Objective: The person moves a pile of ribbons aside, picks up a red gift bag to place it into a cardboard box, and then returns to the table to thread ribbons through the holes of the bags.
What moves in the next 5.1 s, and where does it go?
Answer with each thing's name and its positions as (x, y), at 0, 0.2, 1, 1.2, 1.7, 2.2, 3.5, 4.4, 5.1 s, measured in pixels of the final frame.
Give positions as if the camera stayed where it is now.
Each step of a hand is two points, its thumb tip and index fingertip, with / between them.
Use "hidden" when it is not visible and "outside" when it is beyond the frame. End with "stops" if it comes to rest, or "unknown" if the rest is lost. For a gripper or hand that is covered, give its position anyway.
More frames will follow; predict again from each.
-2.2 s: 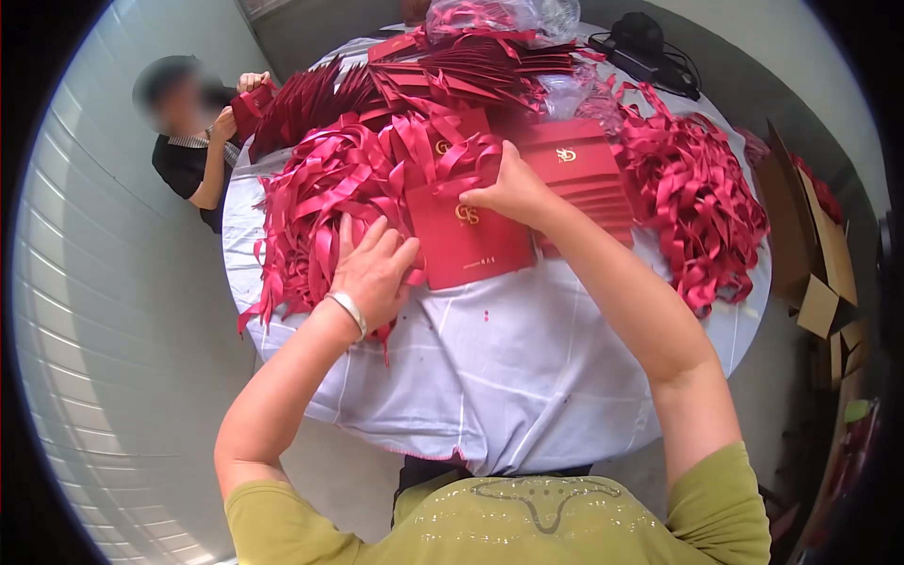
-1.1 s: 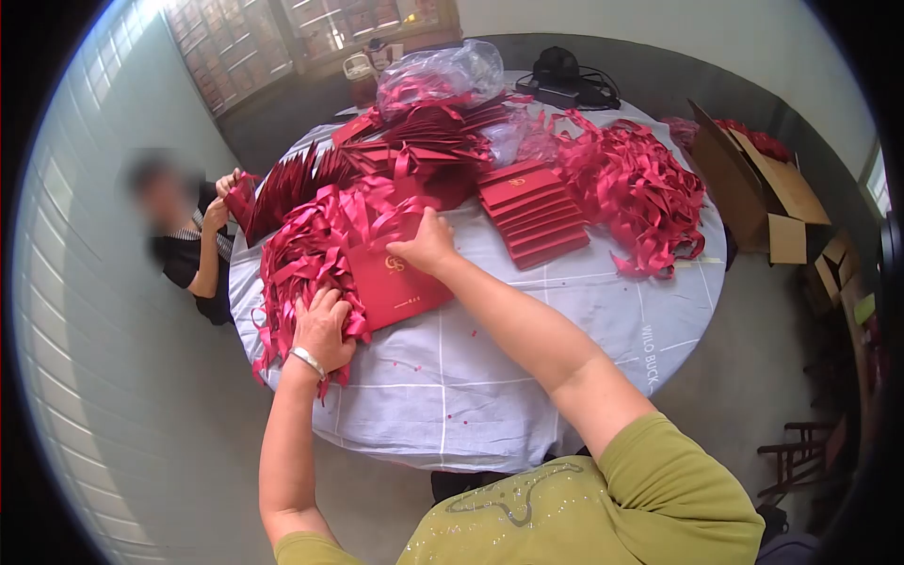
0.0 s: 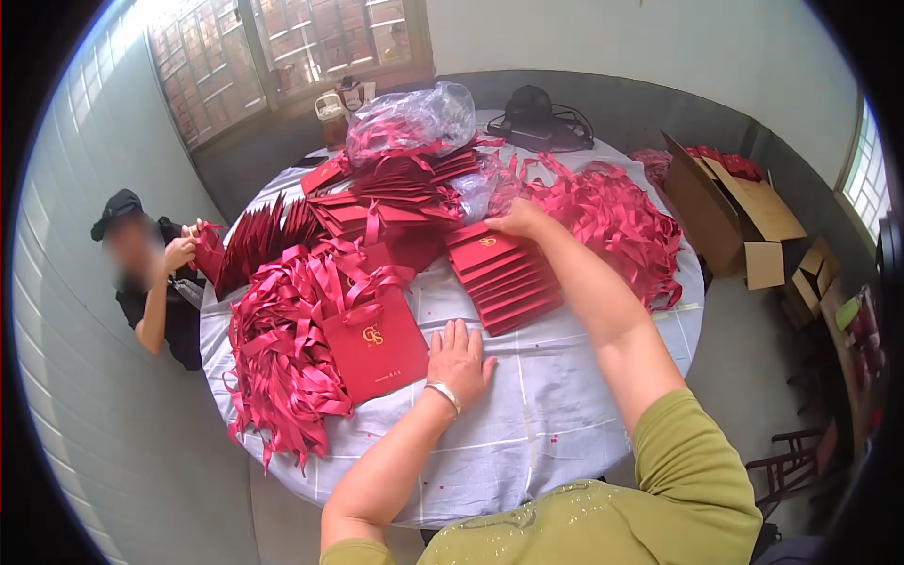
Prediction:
stack of flat red gift bags: hidden hidden hidden hidden (417, 183) (399, 191) (499, 262) (403, 263) (459, 246)
left hand: (490, 360)/(473, 329) (492, 359)/(483, 321) (492, 357)/(487, 347) (493, 357)/(488, 347) (489, 354)/(486, 344) (488, 356)/(487, 341) (396, 298)/(413, 275) (384, 295)/(371, 281) (428, 244)/(437, 241)
right hand: (484, 225)/(503, 212) (488, 243)/(505, 220) (491, 265)/(499, 225) (484, 259)/(485, 217) (415, 218)/(403, 175) (413, 185)/(398, 176) (559, 270)/(548, 243) (532, 232)/(523, 230) (528, 247)/(547, 271)

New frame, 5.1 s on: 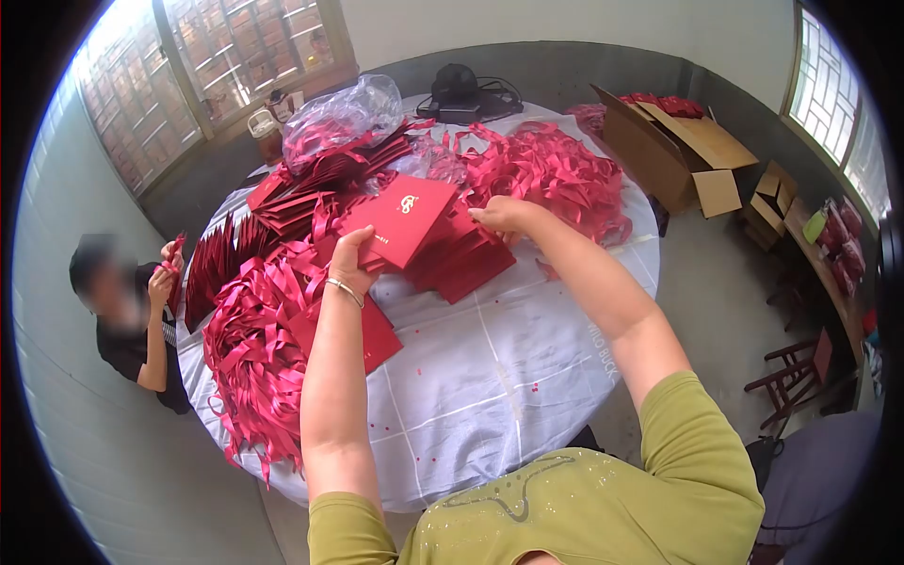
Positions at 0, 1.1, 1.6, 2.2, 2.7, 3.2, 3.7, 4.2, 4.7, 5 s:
stack of flat red gift bags: (466, 257) (454, 258) (448, 258) (503, 220) (551, 223) (564, 227) (581, 232) (558, 230) (526, 260) (519, 261)
stack of flat red gift bags: (400, 222) (402, 231) (403, 224) (357, 246) (389, 238) (416, 237) (484, 288) (453, 259) (456, 245) (437, 241)
left hand: (370, 226)/(379, 222) (385, 241)/(395, 233) (376, 238)/(387, 227) (329, 268)/(341, 256) (360, 256)/(367, 247) (395, 254)/(384, 235) (459, 319)/(466, 312) (432, 293)/(434, 279) (440, 276)/(447, 254) (418, 283)/(426, 250)
right hand: (467, 210)/(492, 230) (438, 212)/(449, 231) (450, 230)/(466, 223) (542, 213)/(542, 201) (603, 221)/(593, 212) (608, 229)/(600, 220) (621, 231)/(608, 226) (603, 227)/(596, 221) (549, 237)/(540, 229) (547, 237)/(536, 228)

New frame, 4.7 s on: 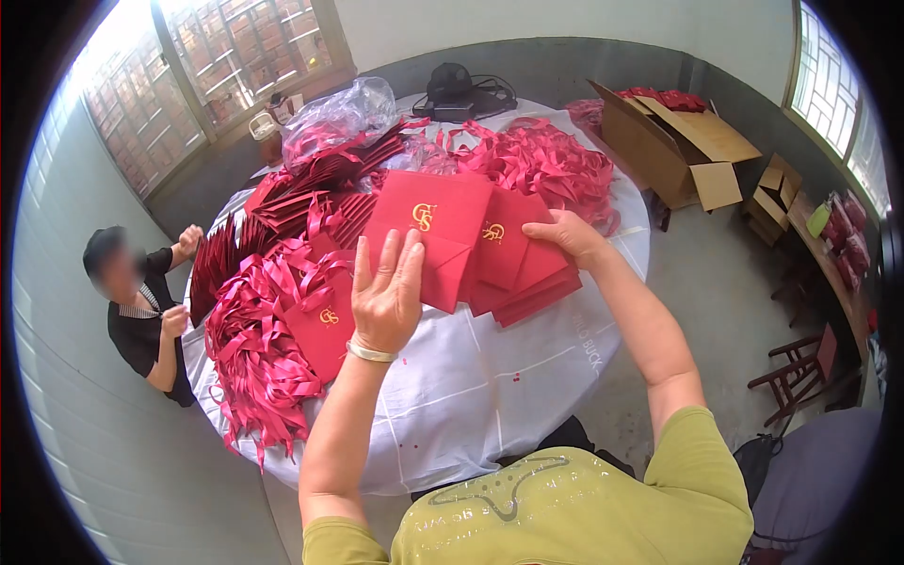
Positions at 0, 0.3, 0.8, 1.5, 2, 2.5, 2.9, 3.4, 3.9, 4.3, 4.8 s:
stack of flat red gift bags: (517, 254) (511, 254) (515, 287) (506, 279) (507, 285) (498, 262) (465, 239) (422, 259) (419, 263) (439, 260) (439, 260)
stack of flat red gift bags: (424, 236) (405, 234) (414, 263) (386, 274) (420, 310) (470, 324) (489, 302) (474, 255) (486, 253) (516, 256) (516, 256)
left hand: (412, 266)/(416, 245) (392, 273)/(396, 242) (404, 302)/(418, 276) (378, 318)/(379, 290) (411, 343)/(414, 334) (458, 368)/(477, 347) (479, 342)/(496, 320) (504, 269)/(510, 234) (495, 296)/(503, 247) (391, 347)/(355, 295) (319, 355)/(292, 312)
right hand: (525, 228)/(520, 221) (523, 228)/(516, 221) (502, 260)/(489, 241) (505, 257)/(476, 253) (476, 255)/(457, 261) (474, 256)/(451, 263) (441, 242)/(430, 262) (415, 234)/(418, 237) (413, 231)/(402, 217) (452, 244)/(449, 234) (374, 316)/(370, 308)

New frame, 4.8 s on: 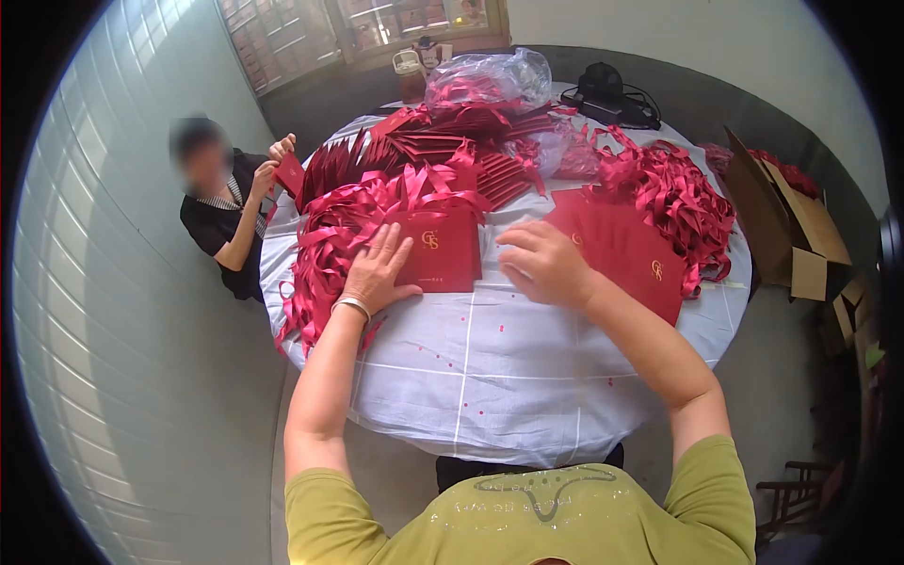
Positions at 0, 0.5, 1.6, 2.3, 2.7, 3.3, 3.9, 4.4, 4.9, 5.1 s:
stack of flat red gift bags: (582, 230) (582, 230) (579, 242) (582, 233) (570, 217) (558, 228) (564, 222) stops
stack of flat red gift bags: (640, 261) (640, 261) (633, 268) (600, 261) (571, 244) (554, 257) (563, 254) stops
single red gift bag with gold logo: (589, 196) (589, 196) (589, 196) (589, 196) (589, 196) (589, 196) (589, 196) (589, 196) (589, 196) (612, 199)
left hand: (418, 290)/(409, 238) (417, 290)/(401, 242) (591, 246)/(557, 227) (587, 247)/(550, 224) (566, 223)/(550, 199) (537, 239)/(535, 221) (544, 235)/(529, 213) (544, 237)/(525, 212) stops
right hand: (506, 268)/(506, 259) (451, 293)/(460, 243) (641, 283)/(688, 255) (611, 262)/(652, 225) (578, 244)/(618, 208) (597, 216)/(609, 210) (627, 202)/(644, 180) (665, 186)/(668, 180) (619, 220)/(618, 203) (602, 234)/(614, 215)

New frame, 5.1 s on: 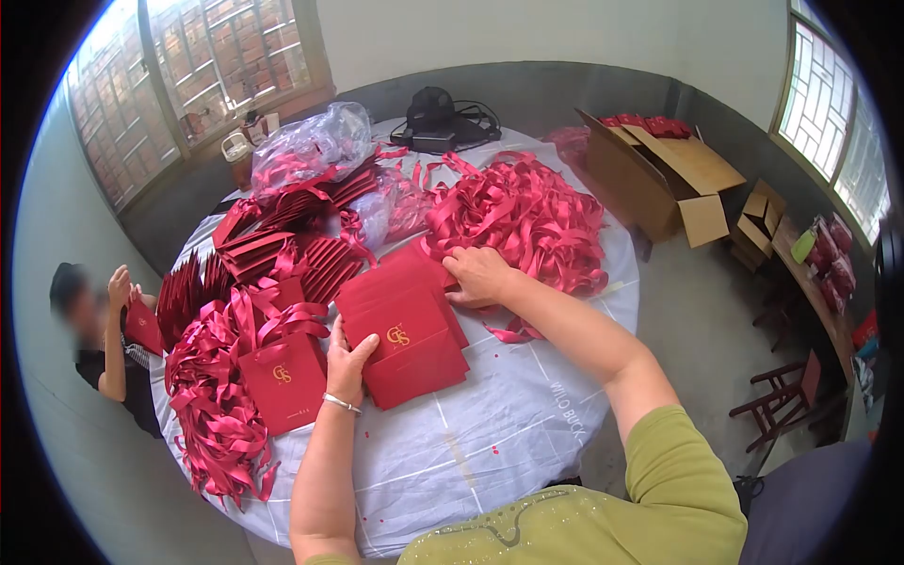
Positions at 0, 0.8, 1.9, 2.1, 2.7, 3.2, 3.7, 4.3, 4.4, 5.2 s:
red gift bags with ribbon handles: (287, 384) (287, 384) (287, 384) (287, 384) (287, 384) (287, 384) (264, 383) (292, 382) (287, 370) (287, 370)
stack of flat red gift bags: (395, 302) (399, 310) (395, 325) stops
stack of flat red gift bags: (405, 340) (405, 344) (407, 367) stops
single red gift bag with gold logo: (436, 268) (447, 263) outside hidden outside (378, 519) (447, 430) (449, 428) (449, 431) (397, 496)
left hand: (375, 336)/(348, 310) (375, 339)/(352, 307) (446, 392)/(413, 325) (461, 391)/(424, 325) (392, 470)/(387, 437) (325, 370)/(239, 356) (266, 371)/(213, 359) (317, 414)/(259, 358) (319, 412)/(261, 355) (317, 418)/(275, 351)
right hand: (447, 297)/(455, 269) (463, 228)/(465, 225) (508, 369)/(509, 345) (455, 406)/(465, 375) (453, 461)/(457, 410) (474, 430)/(479, 402) (479, 432)/(486, 407) (480, 432)/(487, 408) (480, 432)/(487, 406) (423, 484)/(415, 459)

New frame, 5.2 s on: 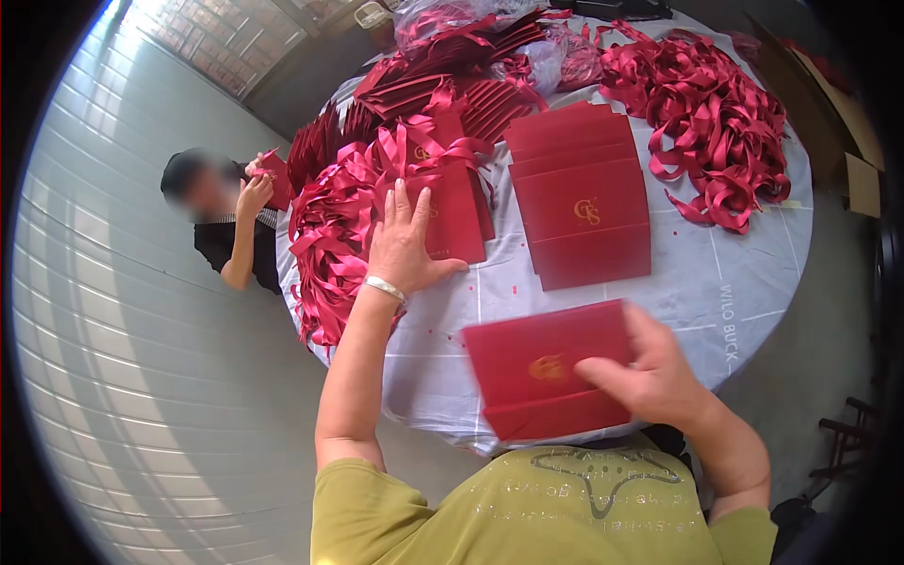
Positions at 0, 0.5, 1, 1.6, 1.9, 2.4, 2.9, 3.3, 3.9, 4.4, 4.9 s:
single red gift bag with gold logo: (551, 370) (474, 429) (480, 429) (450, 369) (462, 258) (566, 329) (562, 371) (550, 374) (551, 378) stops
single red satin ribbon: hidden hidden hidden hidden hidden hidden (671, 186) (663, 252) (656, 262) stops
left hand: (461, 265)/(423, 183) (455, 255)/(430, 183) (463, 236)/(436, 187) (458, 243)/(430, 187) (368, 211)/(378, 190) (551, 289)/(550, 269) (575, 325)/(562, 310) (564, 324)/(557, 312) (560, 335)/(573, 333) (555, 339)/(567, 338) (560, 340)/(564, 342)
right hand: (580, 361)/(577, 326) (454, 410)/(452, 386) (460, 413)/(452, 392) (446, 339)/(444, 327) (485, 226)/(497, 166) (569, 304)/(579, 246) (670, 199)/(679, 192) (630, 295)/(629, 285) (592, 319)/(591, 307) (581, 328)/(585, 318) (578, 327)/(582, 317)

